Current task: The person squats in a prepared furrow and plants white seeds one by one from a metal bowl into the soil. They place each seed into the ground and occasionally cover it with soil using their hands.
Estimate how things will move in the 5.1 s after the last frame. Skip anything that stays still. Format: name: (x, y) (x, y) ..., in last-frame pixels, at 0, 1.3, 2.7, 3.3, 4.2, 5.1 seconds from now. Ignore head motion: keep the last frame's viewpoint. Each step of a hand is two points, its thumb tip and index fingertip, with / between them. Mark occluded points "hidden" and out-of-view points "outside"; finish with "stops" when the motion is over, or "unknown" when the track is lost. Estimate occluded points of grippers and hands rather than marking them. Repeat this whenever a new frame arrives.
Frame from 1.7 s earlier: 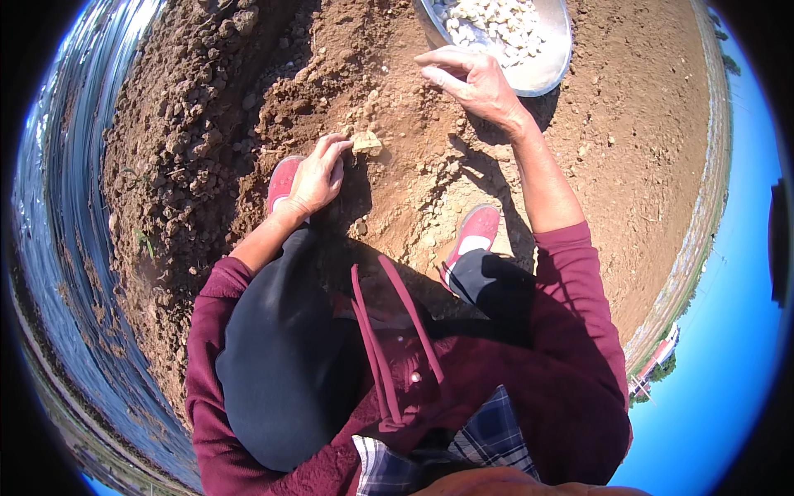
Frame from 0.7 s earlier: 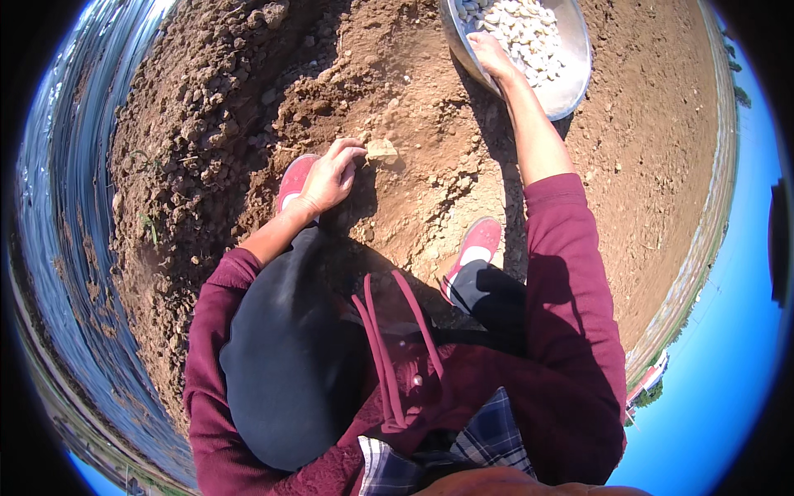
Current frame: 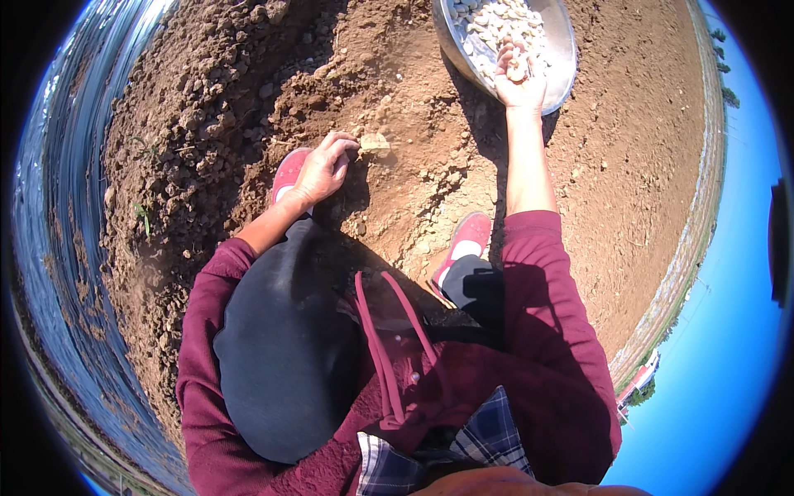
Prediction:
handful of white cloves: (516, 64) (333, 148) (335, 163) stops
white garlic clove: hidden hidden (312, 27) (296, 30) stops
left hand: (344, 156)/(356, 148) (321, 121)/(342, 119) (325, 136)/(347, 134) (328, 137)/(350, 134) (315, 134)/(349, 132) (310, 141)/(323, 147)
right hand: (529, 52)/(517, 42) (342, 130)/(337, 118) (338, 26)/(342, 21) (343, 21)/(341, 21) (344, 126)/(340, 112) (311, 159)/(313, 149)

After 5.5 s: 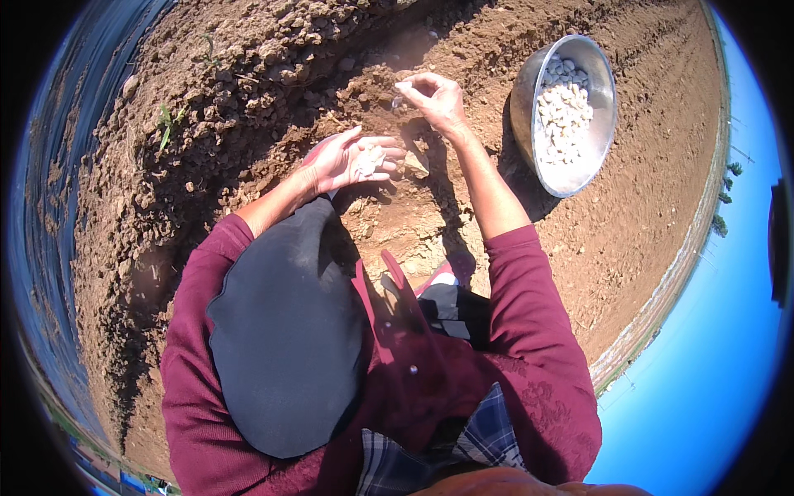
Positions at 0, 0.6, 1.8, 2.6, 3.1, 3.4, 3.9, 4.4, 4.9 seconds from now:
handful of white cloves: (368, 161) (365, 165) (371, 160) (371, 167) (371, 174) (369, 176) stops
white garlic clove: (401, 86) (465, 22) hidden hidden hidden hidden hidden hidden hidden
white garlic clove: hidden hidden hidden (391, 159) (397, 164) (391, 166) (443, 137) (489, 91) (482, 86)
left hand: (363, 125)/(397, 142) (360, 126)/(393, 146) (367, 128)/(396, 142) (375, 136)/(390, 151) (386, 157)/(395, 164) (386, 164)/(389, 164) (381, 155)/(394, 164) (376, 155)/(389, 166) (373, 154)/(387, 164)
right hand: (400, 89)/(405, 85) (461, 20)/(465, 16) (410, 133)/(409, 118) (385, 152)/(388, 150) (400, 166)/(397, 160) (394, 172)/(396, 156) (436, 131)/(438, 126) (483, 87)/(488, 84) (476, 84)/(480, 84)

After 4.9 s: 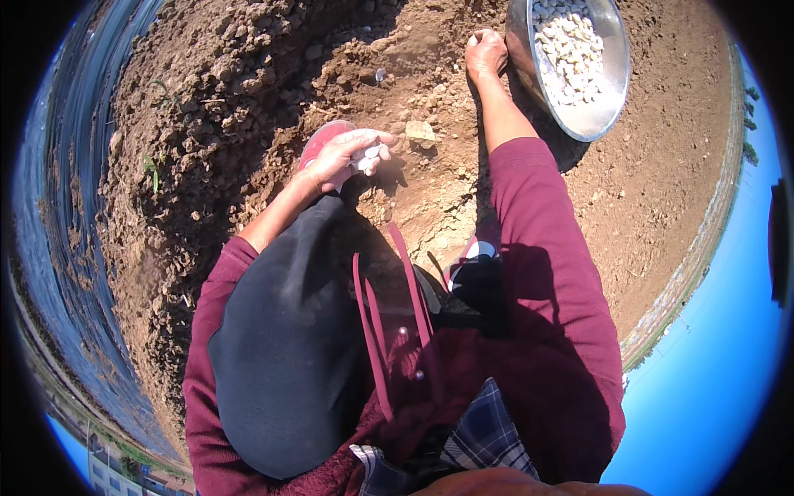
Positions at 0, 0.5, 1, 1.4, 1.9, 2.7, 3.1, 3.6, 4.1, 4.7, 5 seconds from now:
white garlic clove: hidden hidden hidden hidden (509, 181) (523, 151) hidden hidden hidden hidden hidden
white garlic clove: hidden hidden hidden hidden hidden hidden hidden hidden hidden (386, 152) (419, 135)
left hand: (371, 134)/(390, 140) (373, 130)/(397, 135) (371, 123)/(393, 131) (371, 123)/(384, 129) (376, 123)/(396, 133) (372, 125)/(387, 133) (371, 127)/(387, 133) (373, 127)/(391, 136) (376, 123)/(399, 130) (372, 119)/(399, 130) (368, 118)/(395, 131)
right hand: (471, 35)/(475, 35) (468, 66)/(480, 52) (376, 155)/(384, 143) (379, 140)/(388, 136) (516, 172)/(517, 169) (523, 152)/(529, 149) (523, 150)/(525, 150) (515, 140)/(518, 135) (510, 148)/(517, 141) (386, 154)/(386, 145) (422, 136)/(421, 124)

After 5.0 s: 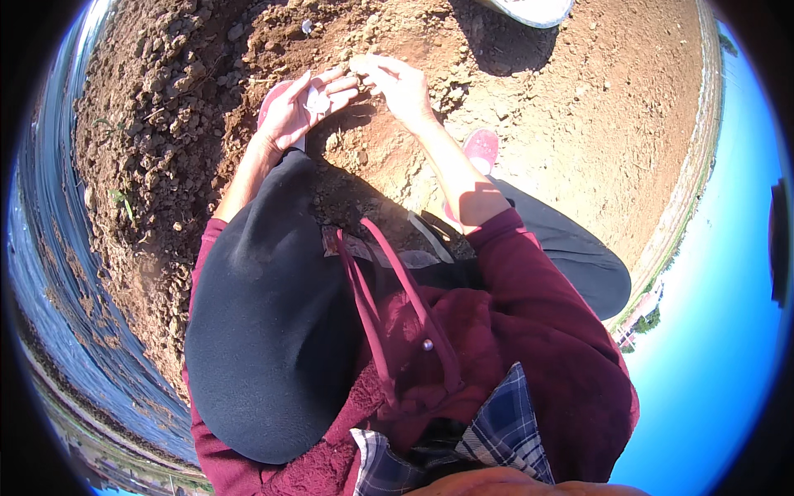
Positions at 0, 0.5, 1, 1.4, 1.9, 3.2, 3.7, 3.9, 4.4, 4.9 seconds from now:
handful of white cloves: (316, 102) (316, 103) (318, 105) (315, 104) (299, 93) (583, 205) (603, 195) (614, 216) (629, 213) (614, 203)
white garlic clove: (366, 69) (511, 42) hidden hidden hidden hidden hidden hidden hidden hidden
white garlic clove: hidden hidden hidden hidden hidden hidden (659, 197) (678, 204) (681, 204) (668, 208)
left hand: (308, 71)/(341, 75) (311, 71)/(341, 78) (312, 73)/(340, 82) (311, 73)/(339, 81) (317, 60)/(328, 66) (629, 198)/(620, 193) (661, 172)/(643, 187) (673, 190)/(657, 202) (680, 201)/(663, 201) (671, 201)/(659, 189)
right hand: (369, 69)/(365, 60) (510, 40)/(513, 37) (496, 26)/(504, 25) (495, 24)/(498, 16) (563, 151)/(566, 146) (614, 216)/(619, 187) (666, 226)/(662, 208) (685, 228)/(685, 200) (688, 218)/(691, 194) (665, 228)/(677, 200)

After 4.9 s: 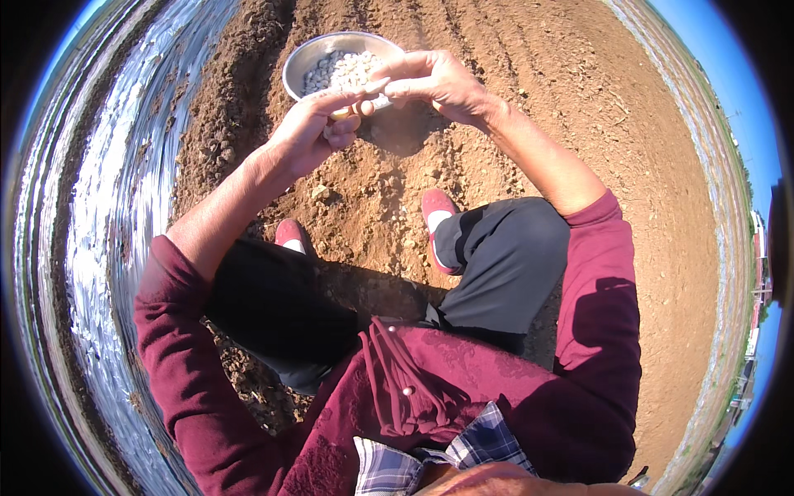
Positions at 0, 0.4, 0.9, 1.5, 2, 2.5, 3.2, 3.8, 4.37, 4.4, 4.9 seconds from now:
handful of white cloves: (334, 126) (320, 131) (305, 137) (289, 143) (293, 149) (299, 156) (322, 168) hidden hidden hidden (322, 168)
left hand: (355, 90)/(366, 93) (358, 98)/(362, 97) (335, 88)/(345, 92) (305, 127)/(323, 120) (314, 126)/(333, 126) (317, 132)/(336, 137) (342, 157)/(355, 150) (343, 160)/(374, 136) (351, 177)/(380, 154) (351, 177)/(380, 155) (338, 153)/(349, 154)
right hand: (388, 94)/(375, 81) (385, 103)/(373, 88) (369, 68)/(352, 65) (526, 181)/(515, 177) (486, 197)/(481, 198) (471, 194)/(474, 192) (479, 190)/(481, 188) (371, 148)/(359, 133) (375, 170)/(368, 159) (376, 171)/(370, 160) (483, 156)/(479, 153)

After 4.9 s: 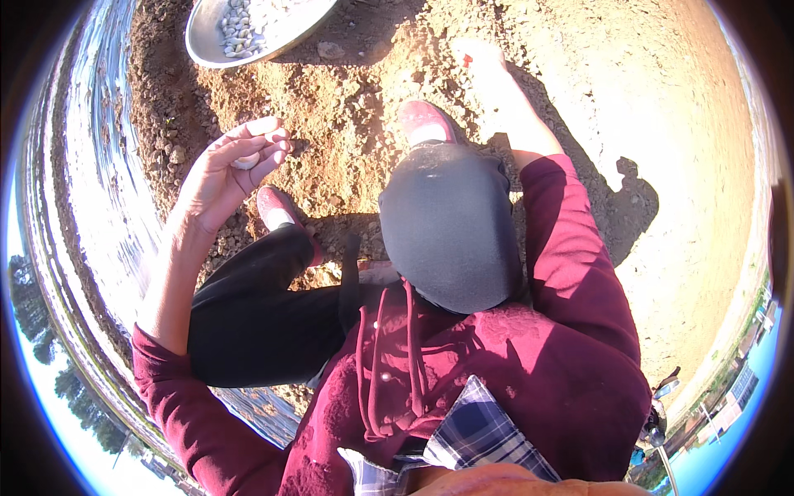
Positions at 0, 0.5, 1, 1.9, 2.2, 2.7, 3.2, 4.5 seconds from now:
white garlic clove: hidden hidden hidden (269, 135) (295, 129) hidden hidden hidden
left hand: (256, 137)/(273, 125) (260, 128)/(276, 121) (263, 124)/(279, 119) (258, 90)/(296, 99) (267, 105)/(304, 110) (248, 125)/(283, 122) (251, 113)/(282, 112) (262, 60)/(266, 61)
right hand: (457, 45)/(452, 43) (454, 50)/(452, 54) (451, 52)/(453, 62) (282, 137)/(274, 118) (300, 128)/(294, 117) (453, 29)/(455, 35) (447, 28)/(448, 33) (447, 129)/(446, 124)

